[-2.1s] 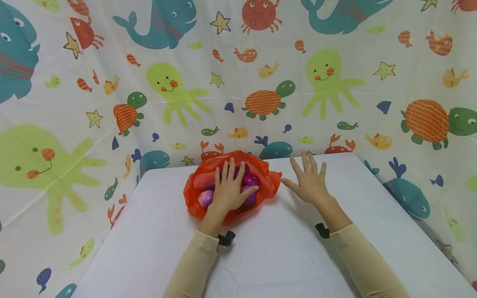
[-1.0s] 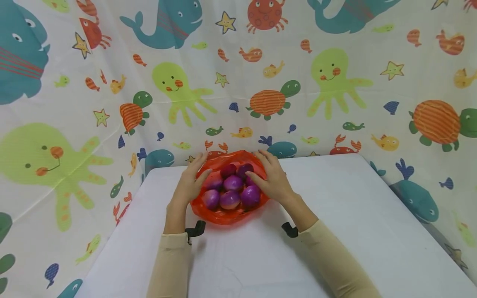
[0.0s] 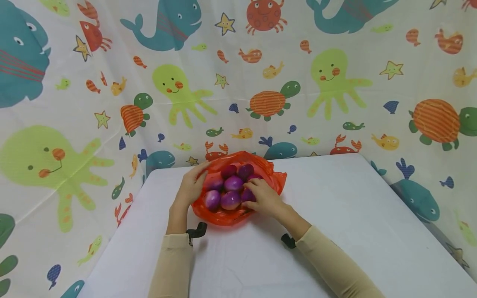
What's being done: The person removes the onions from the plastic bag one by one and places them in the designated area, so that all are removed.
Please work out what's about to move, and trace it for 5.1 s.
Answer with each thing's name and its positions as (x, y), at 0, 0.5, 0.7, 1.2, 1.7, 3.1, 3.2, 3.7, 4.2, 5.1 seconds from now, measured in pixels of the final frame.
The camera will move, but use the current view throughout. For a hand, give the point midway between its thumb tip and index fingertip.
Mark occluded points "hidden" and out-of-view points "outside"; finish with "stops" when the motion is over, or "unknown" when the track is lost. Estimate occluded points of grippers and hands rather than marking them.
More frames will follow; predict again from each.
purple onion: (248, 197) (248, 198) (250, 193) (256, 176) (277, 159) (325, 163) (327, 164) (341, 168) (347, 174) (351, 174)
right hand: (238, 196) (239, 197) (241, 193) (246, 176) (271, 159) (322, 161) (324, 162) (338, 166) (346, 171) (352, 169)

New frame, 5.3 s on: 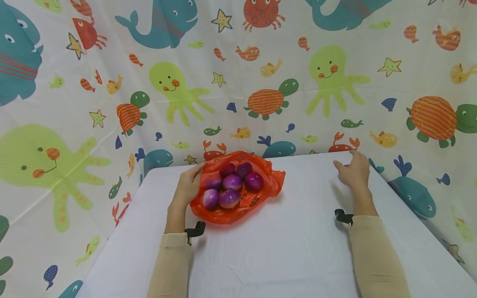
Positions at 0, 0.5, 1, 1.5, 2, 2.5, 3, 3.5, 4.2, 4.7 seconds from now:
right hand: (342, 157) (307, 150) (276, 156) (255, 163) (236, 175) (239, 179) (242, 182) (244, 184) (241, 187) (244, 174)

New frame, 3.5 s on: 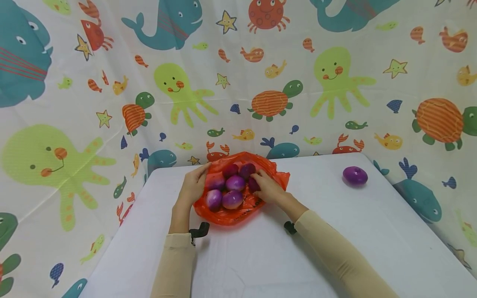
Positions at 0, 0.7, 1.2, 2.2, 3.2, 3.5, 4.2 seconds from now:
magenta-purple onion: (255, 184) (253, 187) (257, 174) (310, 163) (329, 175) stops
right hand: (247, 185) (245, 188) (248, 175) (304, 161) (323, 175) stops

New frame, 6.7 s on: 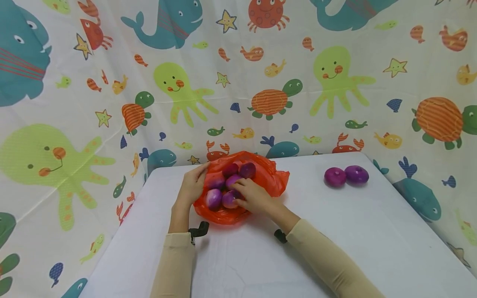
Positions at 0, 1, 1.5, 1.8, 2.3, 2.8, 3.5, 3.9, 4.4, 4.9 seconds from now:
pale purple and white onion: (232, 199) (232, 203) (237, 187) (247, 175) (260, 164) (274, 158) (286, 156) (293, 157) (302, 158) (308, 164)
right hand: (227, 195) (224, 205) (231, 189) (240, 179) (254, 167) (267, 159) (280, 157) (287, 157) (296, 158) (302, 163)

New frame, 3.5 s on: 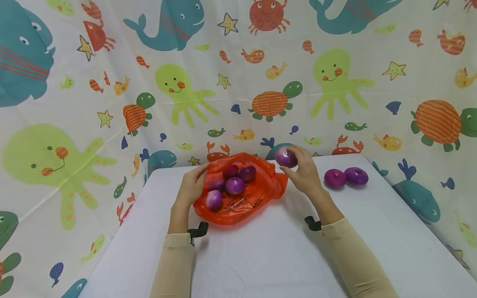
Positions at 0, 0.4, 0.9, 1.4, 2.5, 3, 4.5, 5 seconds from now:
pale purple and white onion: (286, 157) (293, 158) (302, 159) (308, 165) (312, 176) (313, 177) hidden (316, 178)
right hand: (280, 158) (287, 159) (296, 159) (302, 164) (307, 176) (308, 176) (290, 161) (263, 167)

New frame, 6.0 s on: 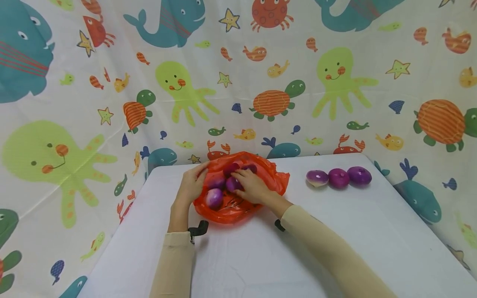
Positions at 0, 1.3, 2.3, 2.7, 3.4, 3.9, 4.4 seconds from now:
violet onion: (234, 185) (238, 176) (283, 155) (290, 155) (295, 170) (293, 176) (294, 178)
right hand: (228, 184) (230, 179) (277, 156) (284, 155) (289, 171) (288, 177) (287, 179)

